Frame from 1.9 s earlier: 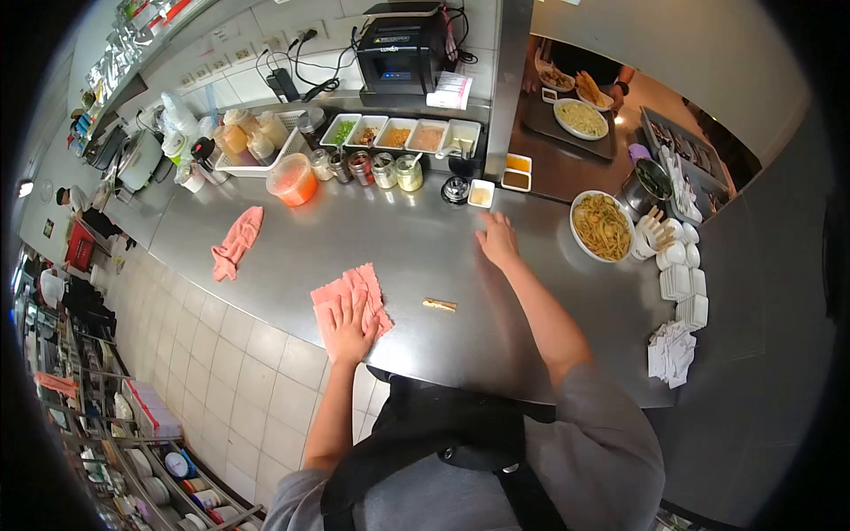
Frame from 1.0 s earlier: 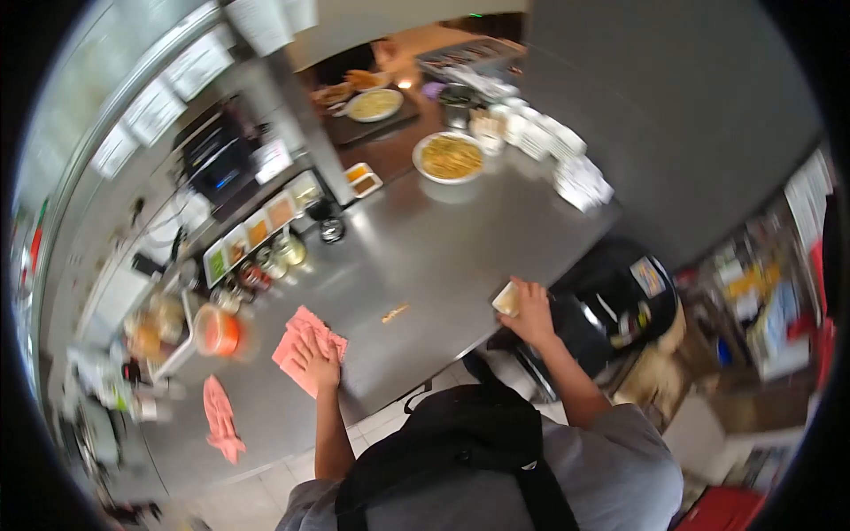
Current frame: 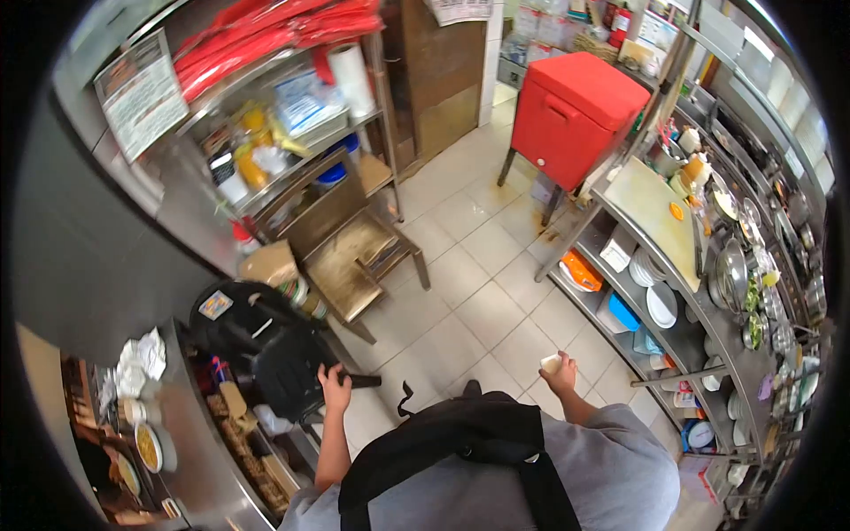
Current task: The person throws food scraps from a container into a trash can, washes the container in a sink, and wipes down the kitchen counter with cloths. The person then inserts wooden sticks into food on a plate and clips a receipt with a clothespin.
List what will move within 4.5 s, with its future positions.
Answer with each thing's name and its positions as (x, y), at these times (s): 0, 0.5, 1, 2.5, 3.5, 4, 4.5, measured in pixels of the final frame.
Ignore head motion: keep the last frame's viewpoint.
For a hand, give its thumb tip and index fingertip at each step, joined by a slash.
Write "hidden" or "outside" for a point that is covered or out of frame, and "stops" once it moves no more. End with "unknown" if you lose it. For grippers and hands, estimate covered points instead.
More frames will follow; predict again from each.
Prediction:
small white square dish: (551, 362) (528, 295) (537, 184) (516, 73) (580, 77) (624, 81) (623, 80)
left hand: (347, 378)/(339, 367) (386, 364)/(379, 365) (428, 171)/(427, 171) (476, 76)/(476, 79) (535, 64)/(536, 67) (525, 64)/(523, 67) (541, 63)/(541, 65)
right hand: (541, 373)/(561, 352) (519, 307)/(534, 289) (530, 194)/(547, 184) (510, 77)/(522, 80) (575, 79)/(586, 85) (611, 83)/(620, 87) (615, 82)/(625, 86)

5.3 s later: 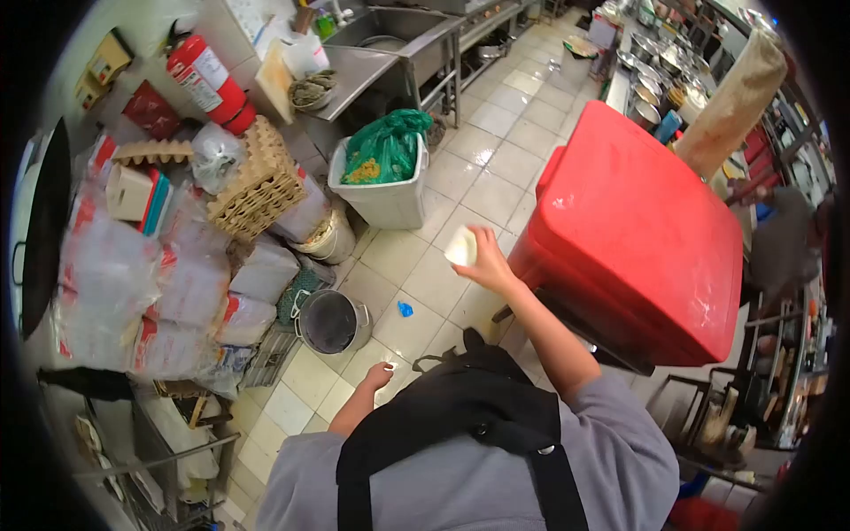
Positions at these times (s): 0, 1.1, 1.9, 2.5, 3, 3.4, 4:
small white square dish: (461, 247) (356, 85) (314, 242) (303, 326) (249, 372) (205, 451) hidden
left hand: (391, 373)/(392, 367) (358, 357)/(359, 353) (344, 388)/(343, 388) (328, 457)/(329, 455) (302, 491)/(306, 489) (311, 494)/(319, 492) outside
right hand: (457, 265)/(470, 225) (351, 98)/(367, 68) (379, 245)/(396, 235) (303, 336)/(310, 325) (252, 381)/(254, 366) (209, 455)/(207, 449) (206, 448)/(209, 438)

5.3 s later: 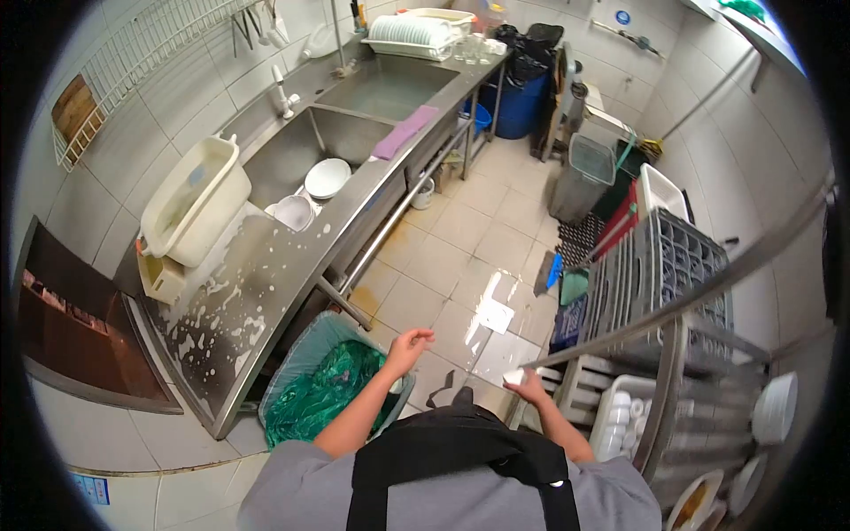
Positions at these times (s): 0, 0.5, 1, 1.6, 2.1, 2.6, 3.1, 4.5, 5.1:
small white square dish: (514, 377) (408, 229) (383, 146) (327, 128) (328, 141) (325, 138) (326, 133) (290, 208) (282, 370)
left hand: (425, 338)/(431, 332) (384, 237)/(407, 235) (369, 141)/(381, 141) (313, 130)/(325, 124) (318, 141)/(323, 142) (319, 133)/(320, 139) (333, 132)/(321, 134) (452, 364)/(458, 367) (493, 441)/(497, 442)
right hand: (505, 385)/(522, 369) (413, 245)/(404, 211) (409, 120)/(407, 114) (369, 100)/(365, 106) (397, 103)/(398, 108) (379, 95)/(377, 99) (348, 89)/(341, 99) (297, 199)/(285, 199) (281, 362)/(273, 357)

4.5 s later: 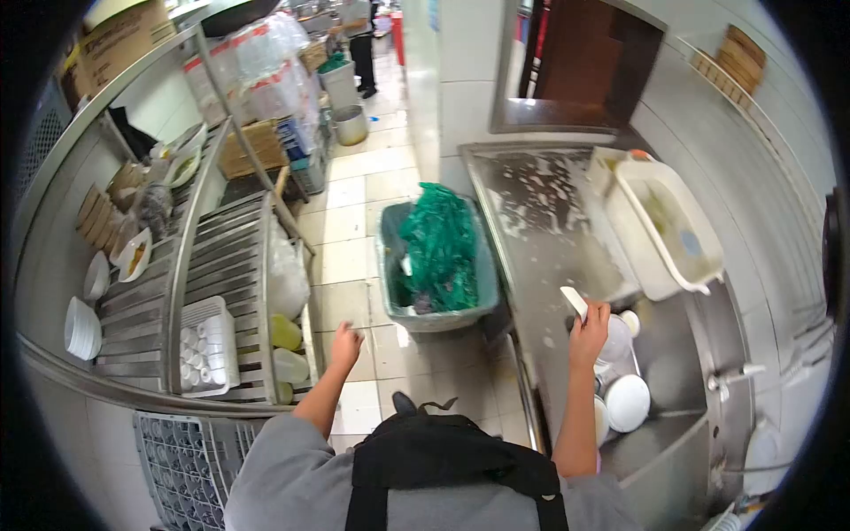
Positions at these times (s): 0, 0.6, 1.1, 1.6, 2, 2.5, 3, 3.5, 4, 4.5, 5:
small white square dish: (574, 301) (451, 213) (340, 144) (389, 171) (389, 133) (390, 103) (396, 112) hidden hidden hidden hidden
left hand: (363, 337)/(357, 338) (302, 305)/(300, 306) (292, 228)/(292, 231) (305, 187)/(306, 189) (319, 155)/(319, 157) (303, 147)/(303, 148) (336, 98)/(336, 100) (344, 94)/(343, 96) (373, 67)/(373, 70) (409, 56)/(409, 59) (426, 58)/(425, 60)
right hand: (581, 315)/(585, 300) (457, 216)/(463, 212) (345, 146)/(350, 141) (386, 172)/(392, 171) (389, 209)/(396, 211) (390, 102)/(392, 103) (396, 111)/(399, 113) (423, 81)/(426, 83) (405, 81)/(407, 83) (412, 78)/(415, 80) (431, 69)/(434, 71)

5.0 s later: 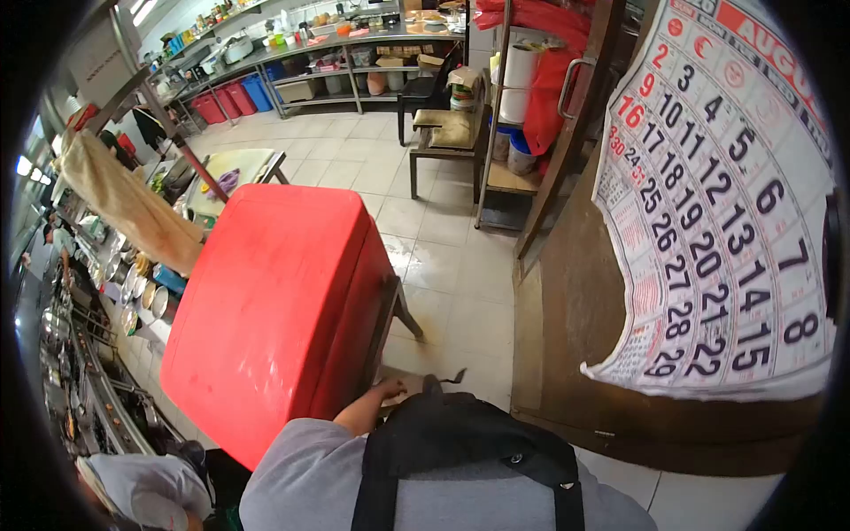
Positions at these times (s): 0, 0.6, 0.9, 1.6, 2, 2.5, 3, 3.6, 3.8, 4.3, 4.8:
small white square dish: hidden hidden (530, 264) (480, 190) (430, 138) (382, 94) (424, 105) (423, 38) (436, 20) (457, 20) (456, 20)
left hand: (407, 390)/(405, 392) (440, 236)/(433, 240) (404, 235)/(401, 239) (356, 209)/(354, 209) (349, 160)/(350, 161) (324, 151)/(325, 153) (313, 127)/(312, 132) (342, 80)/(343, 82) (330, 86)/(330, 89) (338, 74)/(338, 76) (347, 69)/(347, 72)
right hand: (522, 416)/(523, 409) (532, 344)/(533, 339) (533, 270)/(531, 267) (483, 192)/(482, 191) (464, 173)/(467, 174) (385, 94)/(384, 96) (426, 105)/(426, 106) (425, 40)/(426, 41) (437, 21)/(438, 22) (459, 20)/(461, 22) (394, 25)/(394, 24)

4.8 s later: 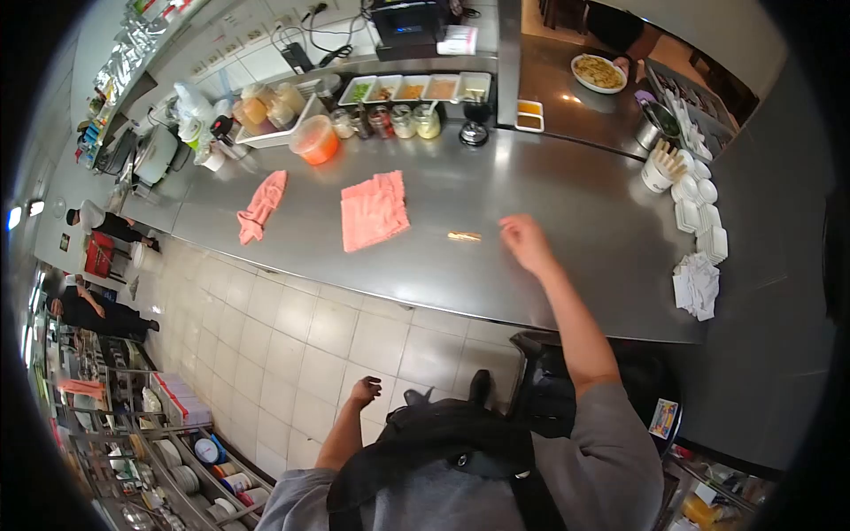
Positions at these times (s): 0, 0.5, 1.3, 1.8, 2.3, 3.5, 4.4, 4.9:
folded pink cloth: (373, 210) (373, 210) (352, 226) (350, 220) (358, 222) (279, 214) (320, 233) (336, 216)
wooden clothespin: (464, 236) (472, 220) (481, 224) stops
left hand: (379, 387)/(380, 381) (325, 407)/(328, 405) (279, 322)/(282, 318) (293, 242)/(289, 225) (356, 236)/(358, 210) (258, 242)/(262, 234) (250, 270)/(252, 262) (245, 287)/(247, 282)
right hand: (510, 230)/(508, 220) (454, 225)/(459, 212) (321, 221)/(330, 224) (364, 172)/(346, 174) (358, 167)/(351, 169) (263, 194)/(262, 199) (309, 260)/(294, 239) (316, 233)/(311, 216)

